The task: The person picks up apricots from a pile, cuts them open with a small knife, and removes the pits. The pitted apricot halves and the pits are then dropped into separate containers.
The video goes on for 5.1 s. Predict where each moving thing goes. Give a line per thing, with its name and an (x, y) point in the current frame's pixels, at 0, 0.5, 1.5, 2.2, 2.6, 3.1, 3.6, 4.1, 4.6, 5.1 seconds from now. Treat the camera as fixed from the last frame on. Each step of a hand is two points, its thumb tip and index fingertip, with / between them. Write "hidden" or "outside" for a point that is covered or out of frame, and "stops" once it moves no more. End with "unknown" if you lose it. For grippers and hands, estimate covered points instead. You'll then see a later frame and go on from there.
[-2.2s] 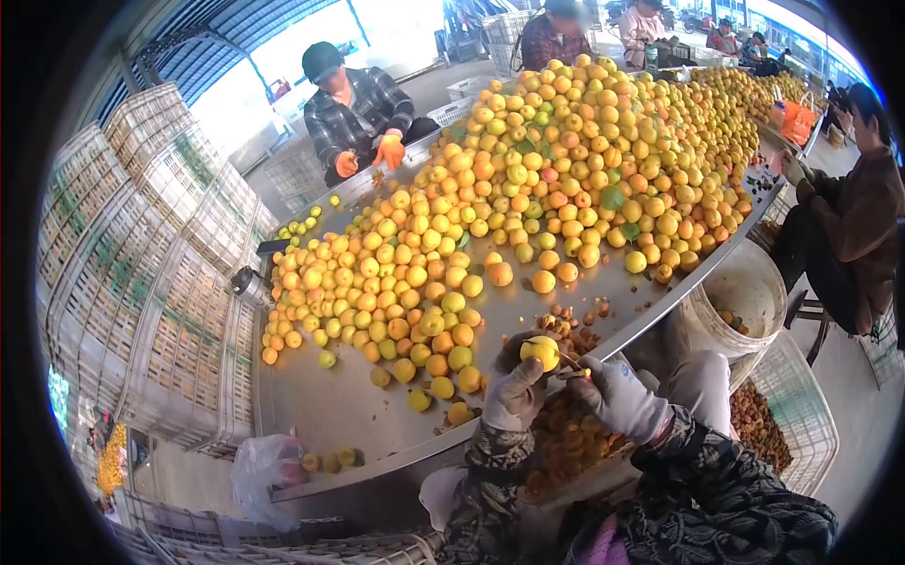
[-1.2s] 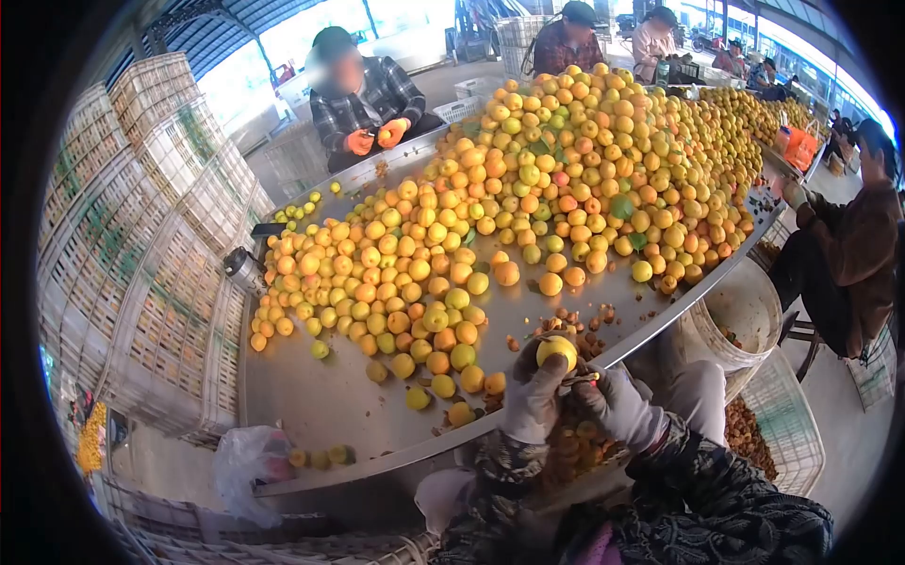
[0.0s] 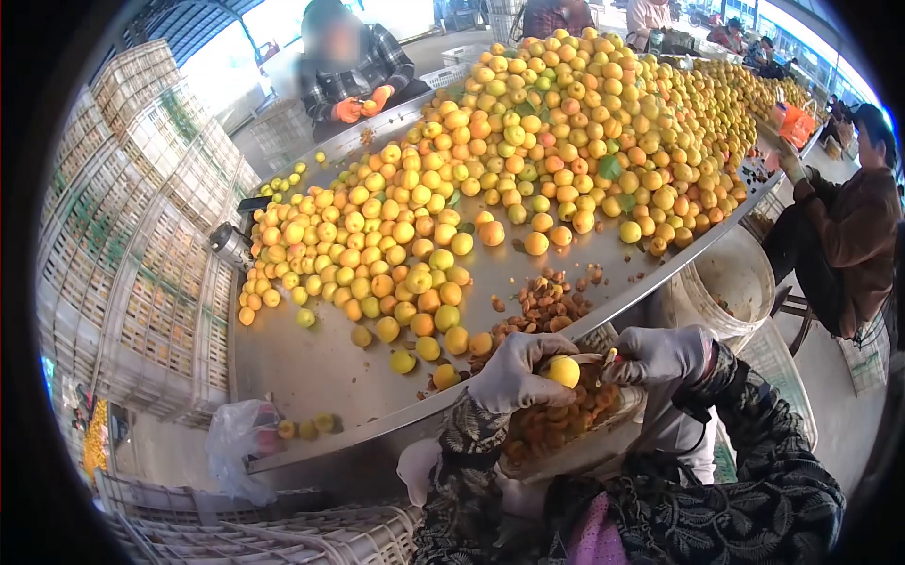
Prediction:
small curved knife with red handle: (604, 357) (600, 288) (524, 316) (574, 306) (592, 241) (550, 262) (571, 228) (594, 261) (476, 330) (475, 328)
yellow apricot: (563, 371) (572, 319) hidden (511, 334) (545, 339) (530, 330) (517, 322) (517, 327) hidden hidden
left hand: (575, 395)/(582, 360) (588, 331)/(565, 299) (514, 324)/(536, 319) (489, 310)/(516, 311) (549, 328)/(556, 316) (536, 324)/(537, 318) (516, 306)/(520, 299) (506, 300)/(521, 306) (382, 329)/(398, 317) (400, 324)/(405, 322)
right hand: (608, 374)/(602, 375) (597, 299)/(579, 296) (528, 320)/(542, 317) (559, 317)/(552, 318) (567, 241)/(553, 263) (525, 270)/(520, 286) (544, 231)/(536, 250) (569, 264)/(563, 280) (482, 343)/(489, 327) (479, 350)/(480, 321)

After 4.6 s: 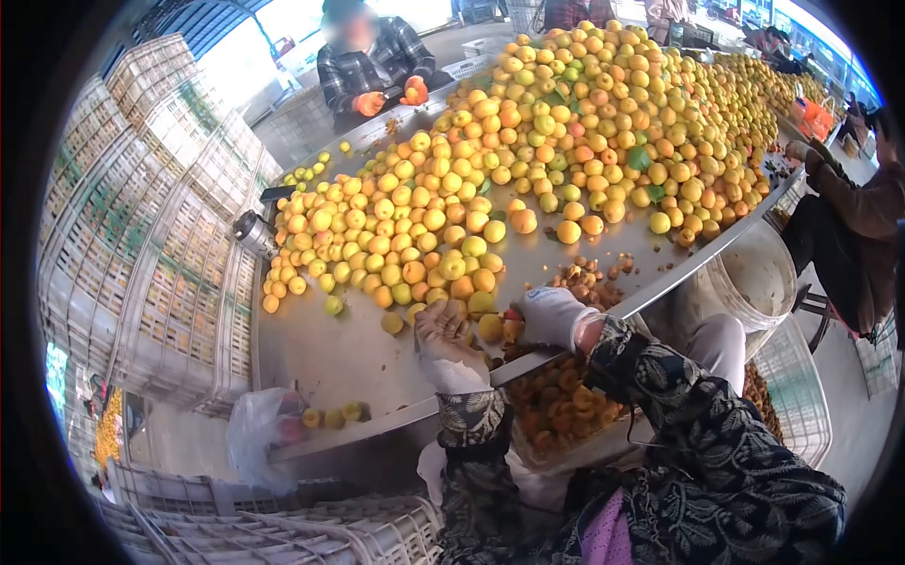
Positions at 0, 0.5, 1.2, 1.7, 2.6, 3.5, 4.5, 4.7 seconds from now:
small curved knife with red handle: (512, 316) (511, 314) (563, 293) (564, 290) (566, 306) (605, 325) (618, 326) (625, 329)
orange apricot: hidden hidden (536, 301) (537, 299) (547, 296) (577, 306) (589, 308) (590, 313)
left hand: (419, 313)/(436, 302) (438, 308)/(443, 307) (529, 305)/(540, 282) (542, 304)/(536, 286) (529, 296)/(545, 286) (575, 309)/(571, 282) (603, 323)/(597, 291) (598, 320)/(599, 294)
right hand: (518, 329)/(525, 313) (515, 336)/(516, 308) (567, 311)/(559, 296) (558, 306)/(564, 301) (568, 325)/(579, 310) (599, 339)/(601, 327) (617, 343)/(606, 342) (621, 342)/(608, 340)

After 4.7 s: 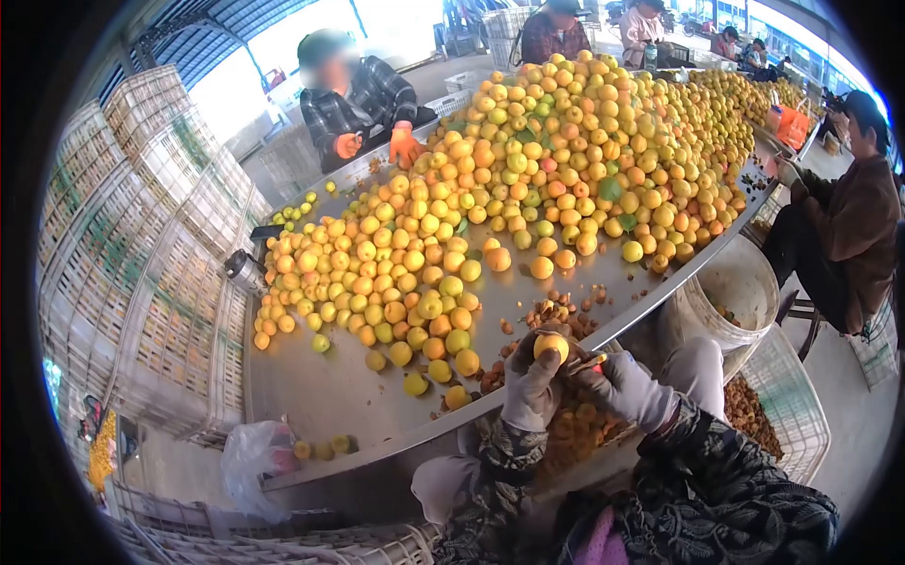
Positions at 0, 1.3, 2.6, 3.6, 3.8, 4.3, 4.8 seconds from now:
small curved knife with red handle: (588, 360) (570, 311) (588, 263) (528, 302) (535, 279) (592, 247) (560, 299)
orange apricot: (552, 347) (546, 335) (547, 346) hidden hidden (507, 334) hidden
left hand: (557, 354)/(560, 330) (534, 335)/(542, 330) (548, 332)/(549, 329) (533, 344)/(530, 337) (532, 349)/(527, 336) (511, 319)/(514, 322) (513, 338)/(509, 342)
right hand: (583, 373)/(574, 371) (549, 313)/(551, 311) (560, 266)/(549, 287) (504, 310)/(503, 312) (508, 297)/(510, 309) (570, 250)/(563, 269) (542, 311)/(538, 311)

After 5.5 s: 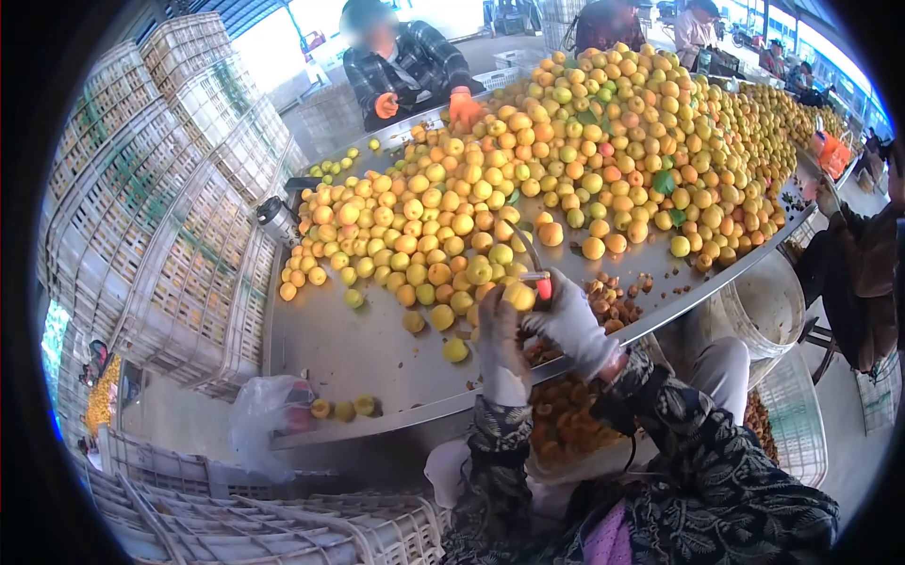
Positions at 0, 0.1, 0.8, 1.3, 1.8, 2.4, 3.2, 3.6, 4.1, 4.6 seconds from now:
small curved knife with red handle: (539, 275) (544, 289) (558, 314) (581, 324) (595, 321) (615, 330) (633, 341) (636, 344) (654, 297) (639, 290)
golden yellow apricot: (519, 295) (517, 306) (539, 321) (554, 317) (579, 306) (599, 309) (606, 318) (615, 322) (604, 324) (614, 313)
left hand: (502, 308)/(497, 292) (504, 304)/(506, 284) (522, 306)/(536, 304) (521, 304)/(553, 302) (559, 308)/(578, 297) (595, 313)/(601, 299) (610, 332)/(607, 298) (629, 338)/(621, 303) (625, 338)/(614, 314) (616, 320)/(606, 306)
right hand: (515, 316)/(522, 283) (529, 326)/(534, 289) (558, 326)/(561, 312) (595, 342)/(591, 322) (596, 336)/(597, 317) (606, 343)/(607, 332) (628, 352)/(615, 349) (632, 359)/(614, 364) (641, 319)/(627, 331) (620, 295)/(619, 294)

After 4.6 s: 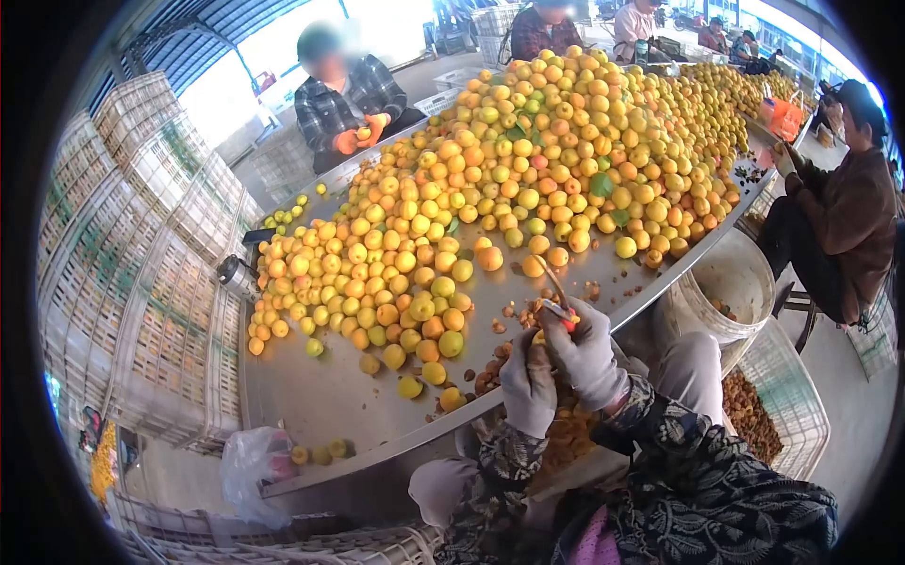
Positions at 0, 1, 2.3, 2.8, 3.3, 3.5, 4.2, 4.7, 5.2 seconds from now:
small curved knife with red handle: (564, 311) (579, 302) (532, 279) (610, 261) (536, 309) (545, 297) (526, 326) (533, 346) (534, 337)
golden yellow apricot: (542, 338) (569, 349) (536, 370) (522, 334) (522, 334) (526, 346) hidden hidden hidden
yellow apricot: (452, 400) (452, 400) (452, 400) (452, 400) (452, 400) (452, 400) (480, 378) (506, 357) (506, 347)
left hand: (543, 345)/(536, 329) (572, 349)/(559, 342) (544, 359)/(533, 340) (521, 321)/(524, 318) (493, 315)/(515, 318) (496, 317)/(522, 324) (470, 379)/(451, 375) (482, 349)/(505, 339) (480, 337)/(505, 335)
right hand: (543, 319)/(545, 317) (560, 316)/(554, 318) (517, 292)/(523, 305) (589, 267)/(584, 283) (530, 329)/(528, 321) (534, 316)/(537, 303) (522, 349)/(529, 339) (532, 357)/(531, 351) (538, 343)/(529, 348)

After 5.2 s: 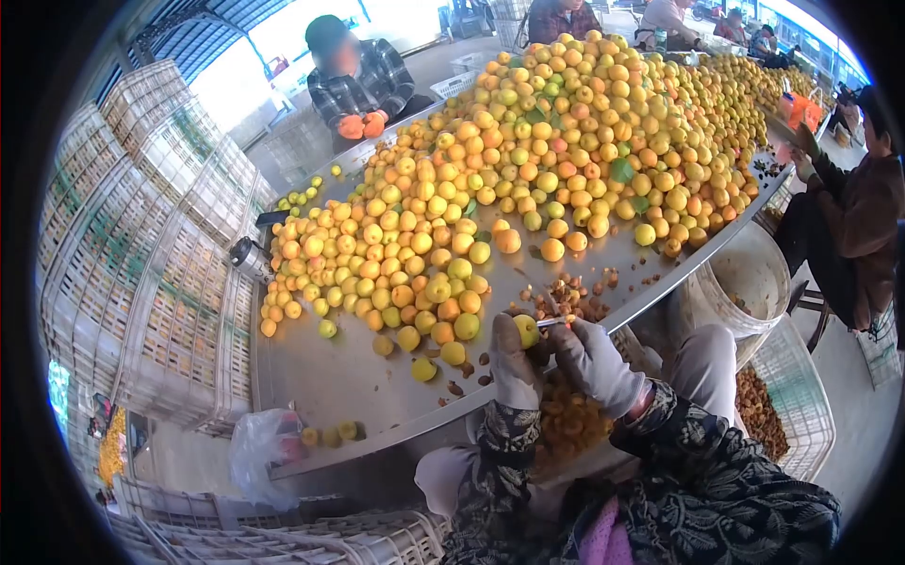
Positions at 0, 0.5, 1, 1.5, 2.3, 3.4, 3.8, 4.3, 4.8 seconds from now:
small curved knife with red handle: (553, 322) (560, 326) (558, 307) (560, 331) (572, 350) (590, 358) (605, 351) (609, 299) (594, 292)
yellow apricot: (523, 332) (537, 332) (501, 323) (521, 319) (544, 334) (553, 350) (567, 338) (564, 339) (578, 328)
left hand: (498, 321)/(523, 319) (527, 327)/(532, 324) (483, 320)/(498, 311) (495, 324)/(532, 309) (542, 331)/(544, 314) (571, 361)/(567, 337) (567, 345)/(566, 317) (584, 346)/(568, 333) (589, 337)/(569, 311)
right hand: (557, 328)/(547, 333) (551, 336)/(551, 342) (560, 322)/(568, 316) (557, 350)/(561, 331) (567, 364)/(560, 346) (583, 373)/(574, 369) (596, 366)/(585, 374) (597, 322)/(583, 332) (578, 303)/(569, 302)

